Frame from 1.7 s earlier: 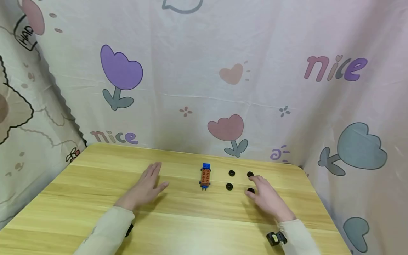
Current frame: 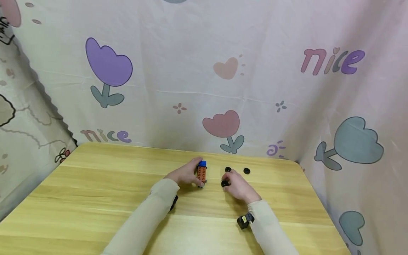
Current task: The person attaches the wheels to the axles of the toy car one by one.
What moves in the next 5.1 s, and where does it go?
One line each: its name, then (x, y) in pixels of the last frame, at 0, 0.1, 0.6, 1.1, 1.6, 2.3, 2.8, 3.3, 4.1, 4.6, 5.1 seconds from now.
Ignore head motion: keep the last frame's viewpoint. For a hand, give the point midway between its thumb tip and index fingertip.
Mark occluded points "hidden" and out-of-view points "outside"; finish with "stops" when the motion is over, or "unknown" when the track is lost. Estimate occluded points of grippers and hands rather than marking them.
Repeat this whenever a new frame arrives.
black toy wheel: (225, 183) (225, 183) (225, 183) (222, 179) (220, 179) (212, 182) (211, 182) (209, 184) stops
right hand: (218, 186) (219, 186) (220, 186) (217, 182) (215, 182) (205, 184) (205, 185) (203, 187) (206, 181) stops

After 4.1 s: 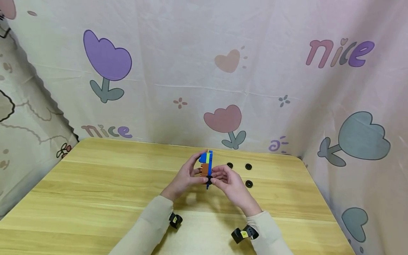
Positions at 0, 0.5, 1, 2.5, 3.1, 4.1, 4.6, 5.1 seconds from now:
black toy wheel: (249, 184) (249, 184) (249, 184) (249, 184) (249, 184) (242, 179) (235, 177) (230, 174)
right hand: (207, 177) (207, 178) (207, 179) (245, 184) (246, 186) (238, 181) (231, 179) (226, 176)

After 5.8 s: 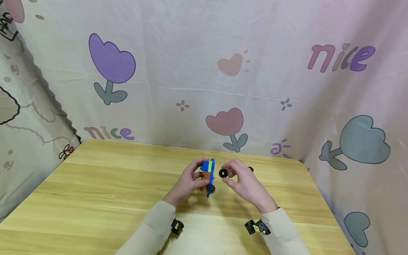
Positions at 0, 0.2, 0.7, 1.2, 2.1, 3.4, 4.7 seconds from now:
black toy wheel: (210, 188) (211, 189) (211, 190) (210, 191) (209, 191) (208, 189) (213, 178)
black toy wheel: (223, 173) (220, 172) (216, 169) (214, 169) (213, 171) (212, 168) (207, 159)
left hand: (205, 171) (206, 171) (206, 172) (206, 171) (205, 167) (204, 169) (200, 164)
right hand: (219, 176) (216, 174) (211, 171) (209, 172) (211, 171) (216, 172) (208, 183)

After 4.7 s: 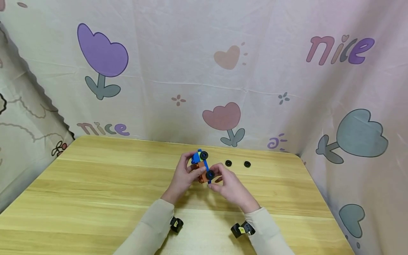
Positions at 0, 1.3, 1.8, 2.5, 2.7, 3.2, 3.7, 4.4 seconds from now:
blue and orange toy car: (202, 166) (206, 172) (207, 172) (209, 175) (210, 174) (209, 175) (208, 179) (208, 181)
black toy wheel: (210, 174) (217, 172) (218, 169) (219, 170) (218, 167) hidden hidden hidden
left hand: (197, 160) (197, 168) (197, 171) (201, 175) (201, 175) stops
right hand: (205, 179) (212, 176) (215, 174) (217, 173) (218, 170) (217, 169) stops

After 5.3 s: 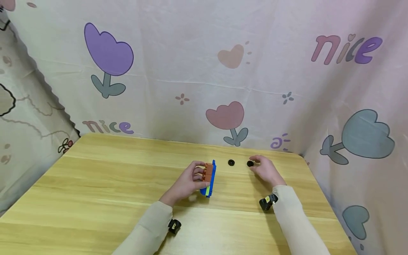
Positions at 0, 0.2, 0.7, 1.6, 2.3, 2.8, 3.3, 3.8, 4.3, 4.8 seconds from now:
black toy wheel: (250, 164) (250, 163) (250, 164) (251, 168) (249, 168) (244, 170) (238, 172) (233, 172) (226, 172) (220, 171)
right hand: (248, 163) (247, 163) (247, 165) (248, 169) (245, 169) (241, 171) (234, 174) (229, 174) (223, 175) (216, 174)

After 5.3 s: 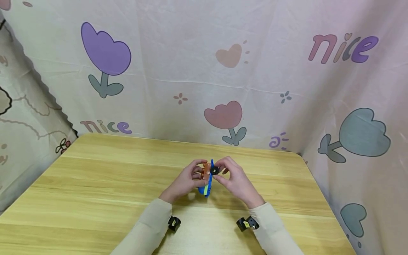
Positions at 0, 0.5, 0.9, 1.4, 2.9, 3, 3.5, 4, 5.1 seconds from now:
black toy wheel: (215, 170) (214, 170) (213, 171) (212, 170) (213, 168) (213, 168) (211, 164) stops
left hand: (203, 173) (204, 173) (205, 170) (204, 167) (206, 170) (205, 170) (202, 167) (200, 165) (199, 171)
right hand: (210, 174) (209, 173) (208, 174) (209, 170) (211, 169) (211, 169) (217, 168) (227, 167) (226, 161)

